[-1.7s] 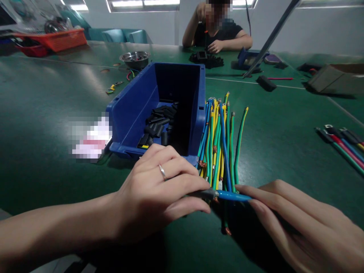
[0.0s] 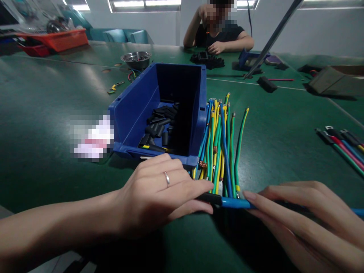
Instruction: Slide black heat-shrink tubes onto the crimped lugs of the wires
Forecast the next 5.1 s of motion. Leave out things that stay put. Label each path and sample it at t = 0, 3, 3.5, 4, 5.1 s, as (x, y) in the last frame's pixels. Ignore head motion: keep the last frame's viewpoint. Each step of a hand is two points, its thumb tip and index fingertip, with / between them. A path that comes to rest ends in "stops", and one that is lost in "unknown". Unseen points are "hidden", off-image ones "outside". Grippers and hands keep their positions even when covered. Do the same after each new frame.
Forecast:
blue wire with crimped lug: (247, 205) (268, 222) (274, 226) (247, 211) (273, 225)
black heat-shrink tube: (209, 199) (219, 217) (217, 217) (222, 203) (224, 218)
left hand: (212, 209)/(210, 190) (231, 246)/(212, 218) (231, 242)/(201, 218) (212, 210)/(203, 200) (215, 225)/(198, 218)
right hand: (266, 205)/(246, 197) (245, 229)/(227, 211) unknown

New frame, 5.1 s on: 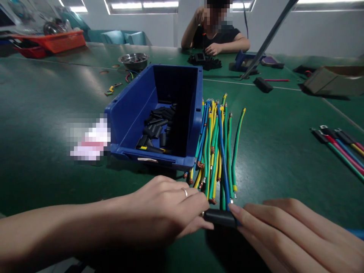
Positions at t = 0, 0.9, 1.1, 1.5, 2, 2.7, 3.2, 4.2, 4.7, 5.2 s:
blue wire with crimped lug: (267, 224) (274, 219) (275, 221) (274, 219) (242, 210) (252, 209) (252, 216) (261, 210) (263, 195) (249, 196)
black heat-shrink tube: (220, 218) (222, 213) (223, 213) (223, 213) (222, 207) (216, 198) (216, 206) (206, 198) (210, 187) (212, 189)
left hand: (211, 225)/(195, 218) (206, 207)/(194, 237) (208, 207)/(196, 243) (210, 206)/(192, 240) (209, 199)/(187, 230) (202, 194)/(187, 218) (199, 211)/(184, 222) (185, 198)/(176, 221) (192, 184)/(192, 196) (198, 185)/(192, 205)
right hand: (248, 220)/(231, 209) (241, 215)/(232, 207) (242, 222)/(232, 209) (242, 219)/(232, 208) (245, 210)/(230, 199) (238, 209)/(247, 217) (244, 221)/(252, 229) (262, 224)/(271, 228) (264, 197)/(257, 188) (262, 202)/(245, 189)

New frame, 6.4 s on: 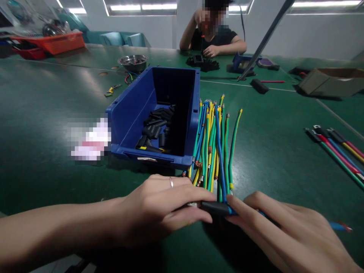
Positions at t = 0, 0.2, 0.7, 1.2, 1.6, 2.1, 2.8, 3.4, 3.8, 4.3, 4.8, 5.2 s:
blue wire with crimped lug: (260, 215) (265, 213) (268, 217) (241, 206) (240, 204) (237, 205) (234, 209) (230, 214) (266, 220) (262, 221) stops
black heat-shrink tube: (215, 209) (215, 209) (218, 210) (218, 200) (216, 198) (213, 201) (212, 206) (212, 210) (214, 220) (216, 219) stops
left hand: (210, 222)/(217, 200) (211, 218)/(215, 202) (211, 221)/(217, 208) (205, 209)/(206, 194) (202, 208)/(203, 194) (205, 209)/(188, 208) (189, 210)/(188, 215) (187, 216)/(181, 224) (188, 217)/(183, 227) (195, 219)/(188, 225) stops
right hand: (245, 221)/(227, 201) (239, 215)/(231, 203) (240, 215)/(238, 209) (229, 232)/(228, 202) (248, 212)/(240, 203) (239, 207)/(235, 201) (233, 231)/(228, 196) (240, 216)/(220, 197) (237, 223)/(221, 198) (231, 225)/(218, 205) (231, 223)/(218, 206) (231, 220)/(220, 213)

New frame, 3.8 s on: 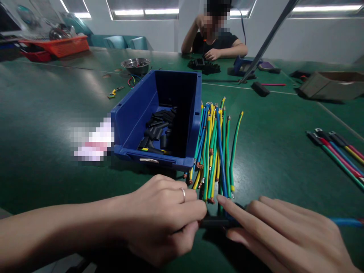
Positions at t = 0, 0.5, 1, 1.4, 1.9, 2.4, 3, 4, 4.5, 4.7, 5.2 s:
black heat-shrink tube: (215, 222) (218, 221) (218, 219) (219, 220) (218, 222) (219, 222) (219, 222) (224, 213) (223, 212) stops
left hand: (190, 218)/(185, 228) (196, 220)/(190, 227) (195, 220)/(189, 227) (195, 220)/(189, 227) (197, 224)/(190, 227) (198, 222)/(188, 226) (200, 225)/(187, 227) (205, 219)/(199, 233) (208, 215)/(197, 237) (208, 215)/(194, 237) (208, 218)/(194, 239)
right hand: (238, 225)/(223, 201) (233, 228)/(219, 207) (232, 225)/(220, 208) (232, 222)/(221, 215) (231, 228)/(215, 207) (235, 227)/(218, 204) (233, 225)/(221, 208) (234, 218)/(222, 200) (233, 220)/(223, 204) (232, 222)/(222, 205) (229, 221)/(218, 204)

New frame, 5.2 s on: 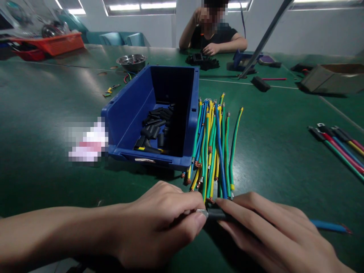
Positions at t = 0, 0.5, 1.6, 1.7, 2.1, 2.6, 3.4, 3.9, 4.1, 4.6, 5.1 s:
blue wire with crimped lug: (268, 220) (243, 211) (259, 203) (259, 201) (263, 191) (240, 192) (260, 201) (246, 202) (245, 201) (251, 200) (245, 198)
black heat-shrink tube: (220, 215) (207, 204) (199, 194) (200, 190) (204, 182) (203, 185) (212, 195) (212, 198) (212, 199) (211, 200) (206, 197)
left hand: (206, 220)/(192, 243) (193, 198)/(174, 225) (181, 190)/(167, 216) (180, 184)/(166, 210) (183, 179)/(173, 198) (187, 181)/(184, 200) (195, 190)/(194, 202) (191, 192)/(189, 205) (191, 198)/(189, 209) (190, 196)/(186, 210) (201, 206)/(198, 191)
right hand: (229, 222)/(217, 204) (232, 216)/(243, 225) (259, 209)/(275, 220) (259, 206)/(278, 219) (265, 202)/(266, 193) (260, 198)/(234, 181) (245, 206)/(253, 205) (241, 209)/(255, 219) (242, 209)/(257, 220) (246, 208)/(264, 217) (240, 205)/(252, 215)

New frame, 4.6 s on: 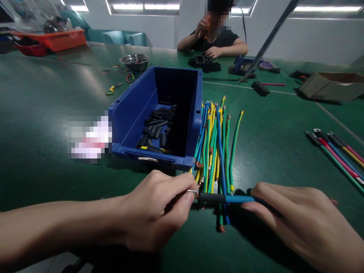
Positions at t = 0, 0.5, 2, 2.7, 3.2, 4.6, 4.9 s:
left hand: (192, 195)/(188, 208) (203, 204)/(200, 190) (199, 201)/(197, 188) (200, 203)/(199, 195) (199, 205)/(199, 196) (201, 207)/(200, 195) (202, 208)/(205, 197)
right hand: (246, 207)/(262, 216) (240, 204)/(250, 214) (242, 206)/(255, 215) (239, 204)/(253, 215) (238, 206)/(248, 215) (242, 210)/(253, 219) (249, 212)/(265, 224)

